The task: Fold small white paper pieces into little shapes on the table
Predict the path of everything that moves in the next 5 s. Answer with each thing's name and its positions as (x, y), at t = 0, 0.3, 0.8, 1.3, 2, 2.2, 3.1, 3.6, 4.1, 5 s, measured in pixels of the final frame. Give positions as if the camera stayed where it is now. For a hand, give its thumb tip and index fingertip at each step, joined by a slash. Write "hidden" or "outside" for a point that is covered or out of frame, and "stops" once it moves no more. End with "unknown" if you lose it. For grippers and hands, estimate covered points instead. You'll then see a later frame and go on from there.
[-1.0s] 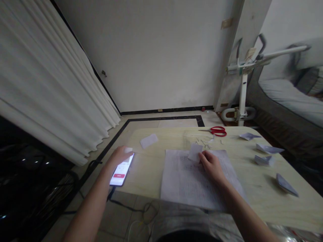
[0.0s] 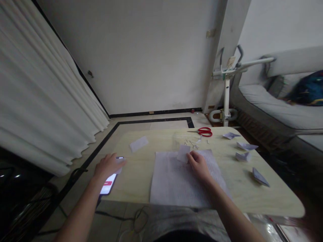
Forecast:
small white paper piece: (183, 153) (185, 153) (188, 147) (184, 141) (183, 145) (185, 147) (186, 150) (187, 150) (189, 154) (188, 150)
left hand: (126, 159)/(118, 156) (154, 157)/(154, 156) (180, 166)/(181, 167) (183, 144)/(183, 150) (181, 147)/(182, 154) (183, 149)/(183, 155) (183, 150)/(184, 147) (184, 152)/(186, 148) (184, 148)/(188, 150) (188, 150)/(188, 147)
right hand: (187, 155)/(189, 162) (189, 154)/(189, 161) (192, 149)/(193, 156) (189, 144)/(189, 152) (192, 146)/(192, 153) (191, 147)/(191, 153) (190, 150)/(191, 148) (192, 151)/(193, 149) (193, 151)/(193, 150) (191, 149)/(189, 147)

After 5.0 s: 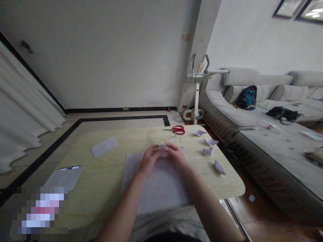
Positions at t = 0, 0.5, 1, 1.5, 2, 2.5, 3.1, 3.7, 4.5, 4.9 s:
white paper slip: (63, 180) (63, 180) (63, 180) (63, 180) (66, 179) (64, 182) (55, 177) (51, 169) (66, 176) (65, 177)
left hand: (162, 150)/(162, 146) (163, 149)/(163, 147) (162, 149)/(162, 148) (161, 147)/(161, 145) (81, 170)/(54, 161) (75, 181)/(60, 176) (69, 178)/(56, 176) (64, 168)/(51, 167) (79, 177)/(58, 172) (91, 161)/(80, 155)

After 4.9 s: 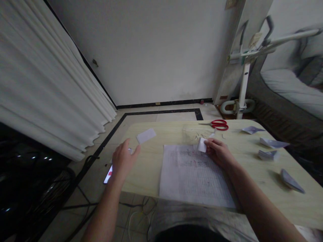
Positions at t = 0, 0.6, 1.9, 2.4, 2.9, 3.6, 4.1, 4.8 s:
small white paper piece: (202, 145) (204, 147) (202, 150) (205, 150) stops
left hand: (140, 146)/(132, 140) (201, 143)/(201, 142) (199, 145)/(200, 145) (200, 146)/(199, 143) (202, 149)/(199, 146) (201, 150)/(200, 149) (202, 151)/(201, 151) (199, 149)/(198, 151)

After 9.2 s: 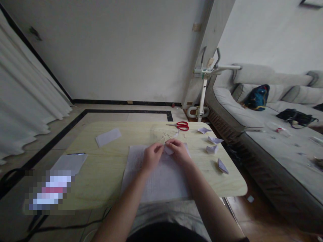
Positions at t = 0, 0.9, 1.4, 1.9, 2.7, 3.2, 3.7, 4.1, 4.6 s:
small white paper piece: (168, 149) (168, 152) (167, 151) (166, 151) (165, 150) (168, 146) (164, 142) (163, 145) (164, 145)

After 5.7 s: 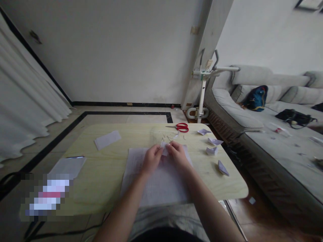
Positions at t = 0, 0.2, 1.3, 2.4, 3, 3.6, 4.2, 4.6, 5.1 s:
small white paper piece: (165, 149) (163, 146) (163, 144) (160, 145) (157, 146) (159, 145) (163, 150) (167, 151) (168, 150)
red-handled scissors: (179, 127) (179, 127) (179, 127) (177, 127) (176, 129) (183, 129) (173, 141) (177, 143) (176, 144)
left hand: (165, 148)/(166, 150) (161, 145)/(162, 148) (162, 146)/(163, 152) (161, 144)/(161, 146) (160, 144)/(160, 147) (156, 142)/(158, 151) (161, 145)/(160, 155) (163, 147)/(163, 157) (166, 149)/(165, 157)
right hand: (166, 145)/(169, 151) (167, 144)/(170, 152) (165, 148)/(164, 152) (182, 128)/(180, 126) (179, 131)/(181, 130) (184, 130)/(185, 130) (169, 145)/(173, 146) (170, 148)/(174, 148) (169, 151)/(174, 151)

